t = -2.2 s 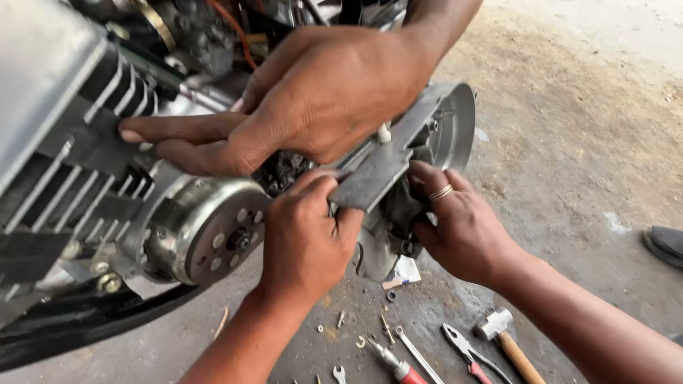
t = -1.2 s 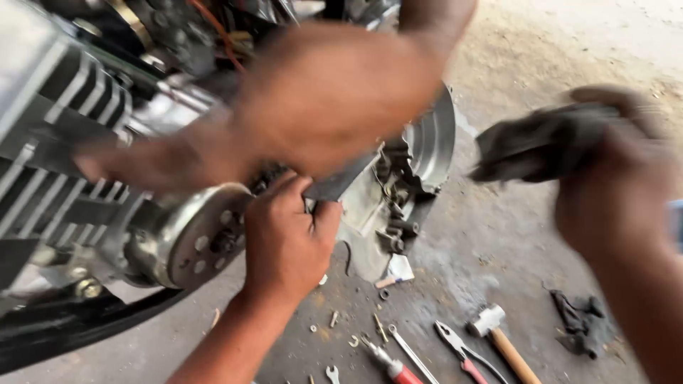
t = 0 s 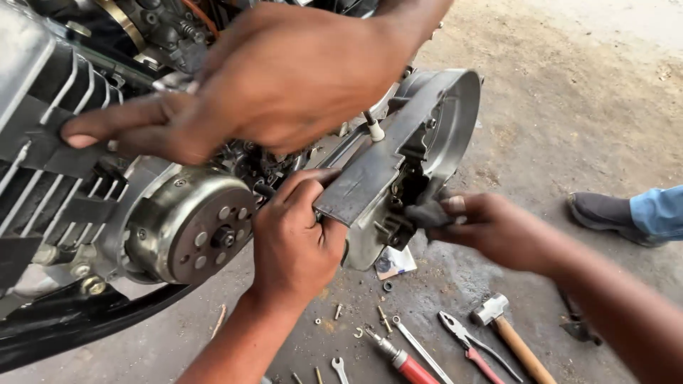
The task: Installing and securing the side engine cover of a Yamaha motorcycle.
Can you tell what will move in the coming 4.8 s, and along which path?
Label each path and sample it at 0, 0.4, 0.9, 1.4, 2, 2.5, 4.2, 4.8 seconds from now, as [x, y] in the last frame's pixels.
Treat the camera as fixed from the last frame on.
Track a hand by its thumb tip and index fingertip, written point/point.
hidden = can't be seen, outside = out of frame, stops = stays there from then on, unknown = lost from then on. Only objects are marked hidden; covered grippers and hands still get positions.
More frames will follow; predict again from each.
silver Yamaha side engine cover: [403, 165] [397, 167] [388, 166] [385, 167] [390, 162] [405, 157] stops
dark grey rag: [427, 213] [401, 233] [408, 365] outside outside outside hidden [460, 265]
left hand: [339, 197]/[336, 178] [337, 189]/[334, 176] [331, 180]/[327, 169] [330, 180]/[323, 168] [338, 167]/[328, 173] [349, 161]/[336, 168] unknown
right hand: [438, 238]/[437, 232] [426, 275]/[405, 249] [394, 336]/[360, 324] [417, 305]/[406, 298] [422, 240]/[422, 236] [405, 252]/[405, 248] [513, 368]/[500, 358] [492, 214]/[492, 210]

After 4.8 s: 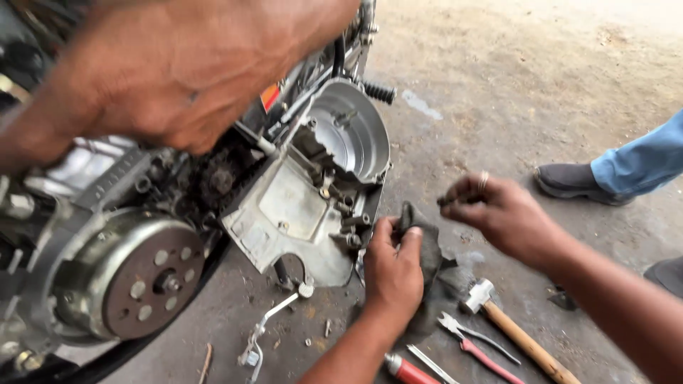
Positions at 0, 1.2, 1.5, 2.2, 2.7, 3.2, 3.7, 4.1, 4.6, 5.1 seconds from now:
dark grey rag: [430, 267] [460, 220] [451, 227] [444, 231] [439, 227] [438, 236] [440, 260] [445, 250] [444, 241] [445, 248]
small dark engine part: [446, 199] hidden hidden [416, 225] [410, 217] [423, 216] [416, 222] [425, 232] [429, 237] [421, 247]
left hand: [417, 231]/[410, 231] [441, 209]/[443, 204] [442, 217]/[444, 201] [435, 216]/[431, 216] [418, 216]/[417, 217] [421, 217]/[424, 214] [424, 217]/[418, 218] [424, 237]/[429, 234] [432, 245]/[425, 243] [436, 245]/[425, 244]
right hand: [440, 216]/[442, 211] [485, 209]/[456, 201] [462, 211]/[447, 203] [453, 219]/[436, 206] [459, 202]/[435, 207] [451, 218]/[438, 208] [442, 241]/[431, 228] [444, 231]/[443, 226] [451, 220]/[440, 214] [441, 223]/[434, 227]

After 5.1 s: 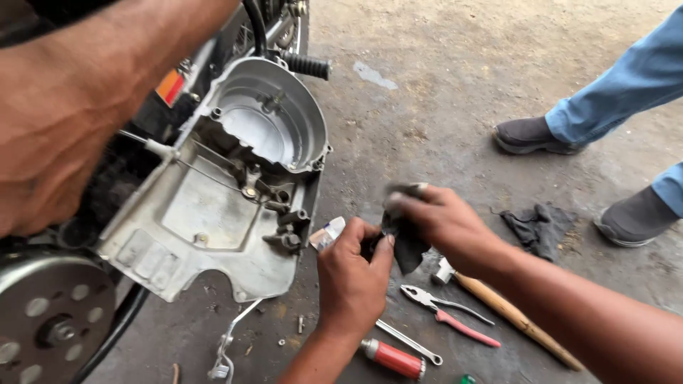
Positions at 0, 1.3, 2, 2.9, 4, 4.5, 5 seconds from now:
dark grey rag: [406, 229] [397, 223] [427, 248] [394, 262] hidden hidden hidden
small dark engine part: [374, 241] hidden hidden hidden [382, 161] [343, 136] [318, 119]
left hand: [390, 236]/[378, 237] [384, 226]/[373, 225] [401, 236]/[394, 234] [382, 231]/[374, 233] outside outside/[292, 2] unknown
right hand: [394, 210]/[389, 213] [402, 218]/[389, 214] [416, 221]/[408, 218] [398, 258]/[389, 243] [395, 167]/[384, 153] [356, 130]/[347, 137] [330, 123]/[325, 129]

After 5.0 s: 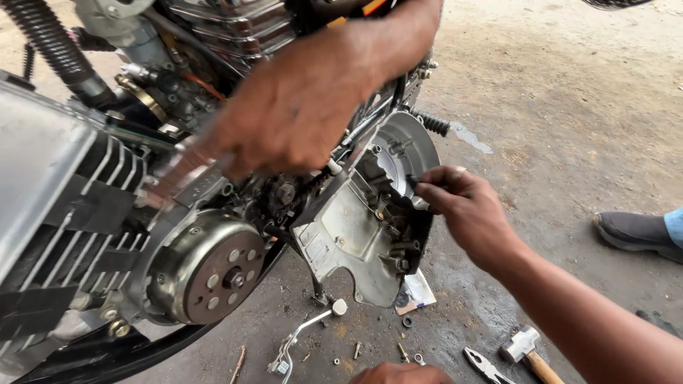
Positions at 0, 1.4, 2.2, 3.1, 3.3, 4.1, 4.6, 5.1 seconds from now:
silver Yamaha side engine cover: [371, 211] [363, 224] [362, 226] [354, 233] [349, 235] [360, 240] [378, 225] [369, 225]
red-handled pliers: [491, 371] [491, 371] [491, 371] [491, 371] [491, 371] [491, 371] [509, 379] [550, 252]
right hand: [423, 188]/[417, 192] [394, 199]/[392, 204] [393, 200]/[391, 205] [393, 204]/[389, 206] [391, 197]/[387, 206] [542, 342]/[546, 329] outside/[520, 371] [543, 306]/[558, 266]

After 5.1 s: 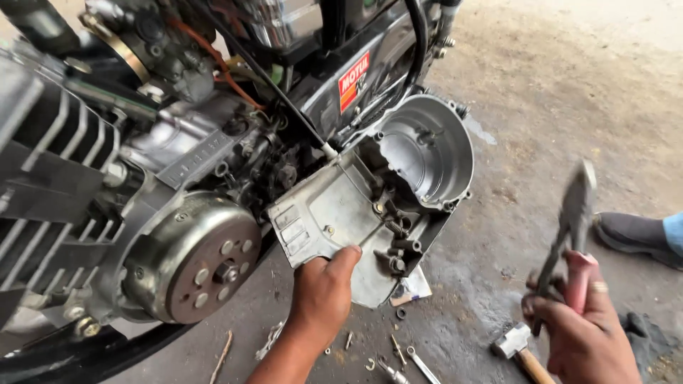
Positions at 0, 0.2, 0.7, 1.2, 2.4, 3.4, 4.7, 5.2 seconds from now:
silver Yamaha side engine cover: [374, 201] [376, 202] [376, 204] [370, 203] [366, 207] [372, 201] [458, 295] [447, 298]
red-handled pliers: [571, 240] [499, 236] [438, 225] [435, 222] [432, 232] [514, 338] hidden hidden
left hand: [353, 250]/[345, 292] [349, 247]/[342, 287] [349, 245]/[342, 287] [346, 247]/[340, 284] [342, 246]/[335, 284] [345, 242]/[343, 276] [364, 257]/[369, 243] [388, 258]/[397, 204]
right hand: [543, 301]/[559, 261] [497, 269]/[518, 224] [482, 263]/[486, 217] [486, 271]/[488, 228] [477, 278]/[491, 271] [565, 311]/[544, 295] unknown

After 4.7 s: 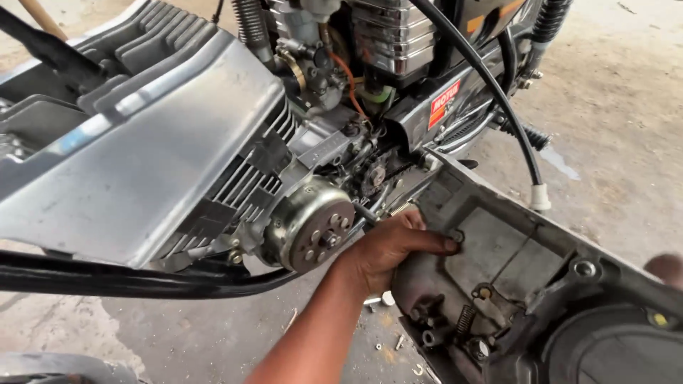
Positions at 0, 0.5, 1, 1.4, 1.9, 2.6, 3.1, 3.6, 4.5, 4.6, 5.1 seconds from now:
silver Yamaha side engine cover: [539, 293] [527, 295] [484, 263] [456, 243] [387, 225] [354, 210] [361, 208] stops
left hand: [451, 245]/[454, 235] [477, 249]/[484, 205] [437, 220]/[419, 193] [344, 331]/[309, 274] [386, 334]/[278, 266] [340, 288]/[246, 247] [335, 289]/[251, 252] [319, 297]/[255, 268] [338, 292]/[260, 264] [341, 292]/[262, 262] [347, 299]/[261, 251]

